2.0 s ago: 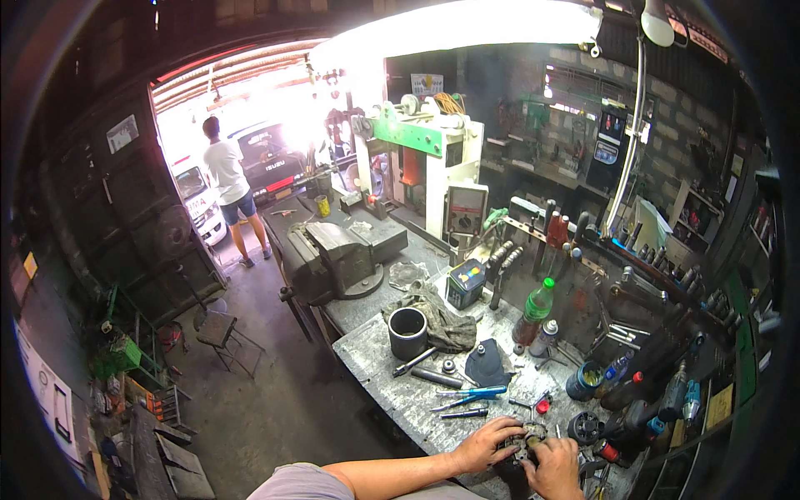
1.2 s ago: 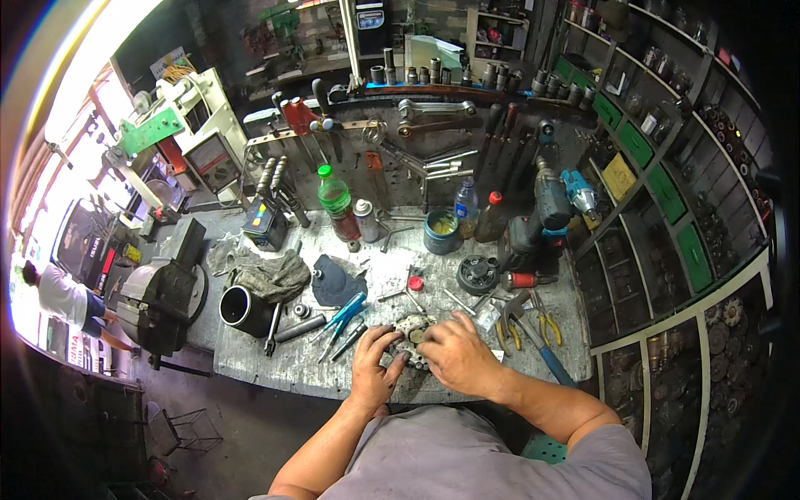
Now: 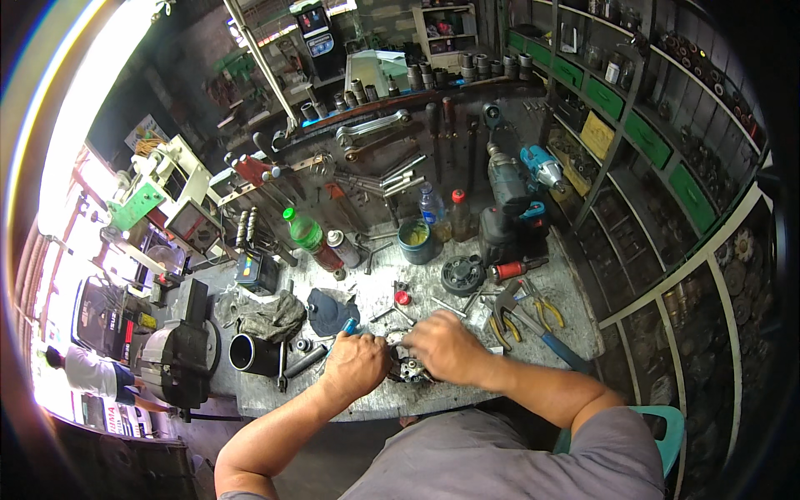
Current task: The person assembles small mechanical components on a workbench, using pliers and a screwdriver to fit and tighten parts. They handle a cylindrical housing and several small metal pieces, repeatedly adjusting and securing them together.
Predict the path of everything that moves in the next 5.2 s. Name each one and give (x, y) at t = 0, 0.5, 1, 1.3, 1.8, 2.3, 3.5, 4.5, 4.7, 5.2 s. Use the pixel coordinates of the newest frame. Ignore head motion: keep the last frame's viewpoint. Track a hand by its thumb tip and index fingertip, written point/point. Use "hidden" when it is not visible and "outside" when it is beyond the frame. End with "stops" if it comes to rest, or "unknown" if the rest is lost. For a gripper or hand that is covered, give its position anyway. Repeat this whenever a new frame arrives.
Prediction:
silver alternator body: (408, 362) (409, 355) (409, 356) (410, 355) (418, 354) stops
left hand: (383, 357)/(374, 354) (383, 356)/(373, 354) (385, 358)/(374, 357) (385, 360)/(373, 353) (394, 352)/(382, 352) (400, 338)/(389, 339) (398, 343)/(387, 340) (401, 344)/(392, 334) stops
right hand: (416, 348)/(411, 339) (426, 308)/(427, 306) (439, 349)/(421, 333) (440, 353)/(420, 336) (446, 350)/(429, 332) (445, 338)/(434, 326) (442, 344)/(432, 324) (442, 352)/(433, 322) (441, 342)/(431, 320) (422, 329)/(430, 320)

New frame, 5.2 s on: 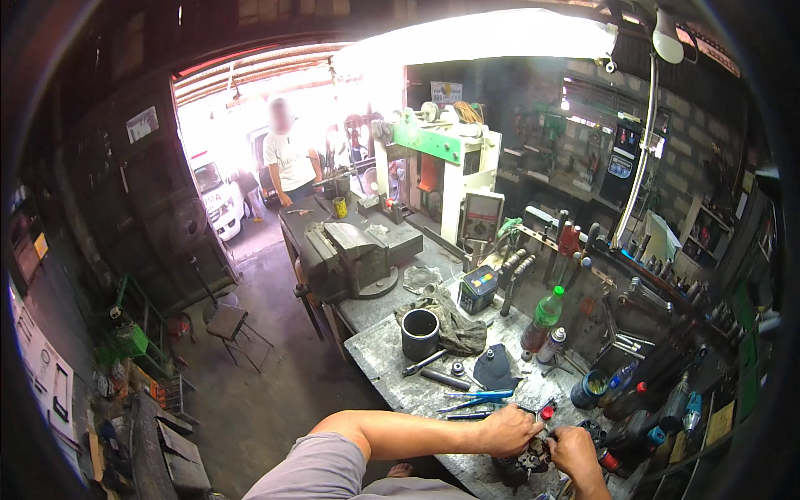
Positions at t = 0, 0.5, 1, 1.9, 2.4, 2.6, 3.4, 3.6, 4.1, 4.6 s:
right hand: (546, 443)/(555, 442) (547, 441)/(552, 440) (544, 445)/(545, 440) (545, 446)/(543, 433) stops

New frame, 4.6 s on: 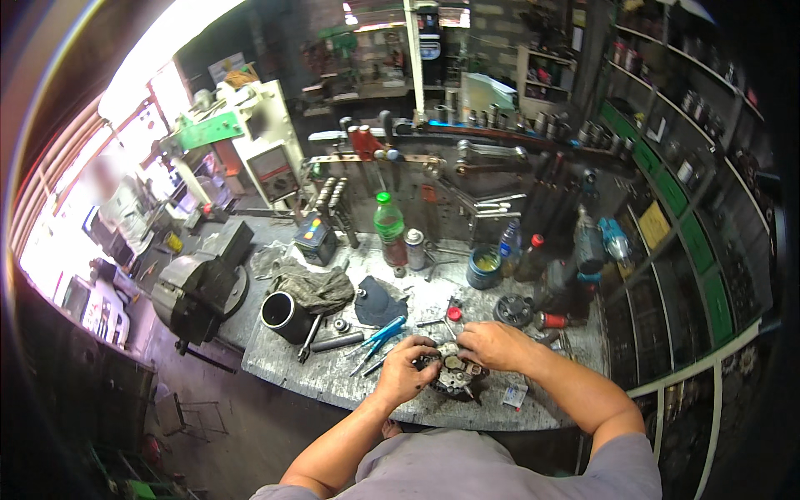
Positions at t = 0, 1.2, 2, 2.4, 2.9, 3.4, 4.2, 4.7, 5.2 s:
round black alternator cover: (514, 310) (514, 310) (514, 310) (514, 310) (514, 310) (514, 310) (514, 310) (514, 310) (502, 297)
slim dark hand tool: (375, 366) (383, 361) (390, 349) (394, 342) (394, 356) stops
left hand: (439, 365)/(436, 353) (381, 372)/(380, 363) (416, 350)/(417, 338) (390, 352)/(389, 343) (435, 367)/(435, 354) (431, 372)/(429, 357) (424, 372)/(423, 358) (423, 371)/(421, 359) (429, 389)/(426, 349)
right hand: (467, 352)/(458, 344) (464, 354)/(459, 347) (463, 359)/(456, 352) (464, 359)/(455, 356) (462, 359)/(452, 356) (468, 361)/(463, 358) (461, 349)/(455, 347) (482, 318)/(484, 303) (499, 319)/(501, 275)

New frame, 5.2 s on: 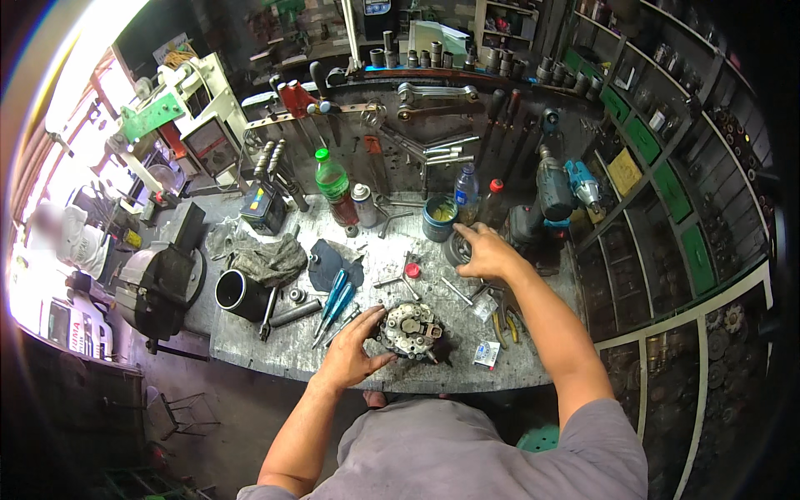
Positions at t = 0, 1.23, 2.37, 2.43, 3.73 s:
round black alternator cover: (462, 249) (328, 373) (379, 317) (379, 316) (403, 331)
left hand: (392, 356)/(383, 312) (350, 393)/(310, 361) (384, 339)/(354, 297) (386, 341)/(356, 298) (408, 368)/(388, 306)
right hand: (461, 272)/(460, 225) (423, 263)/(409, 255) (441, 352)/(447, 337) (440, 350)/(446, 335) (432, 348)/(437, 328)

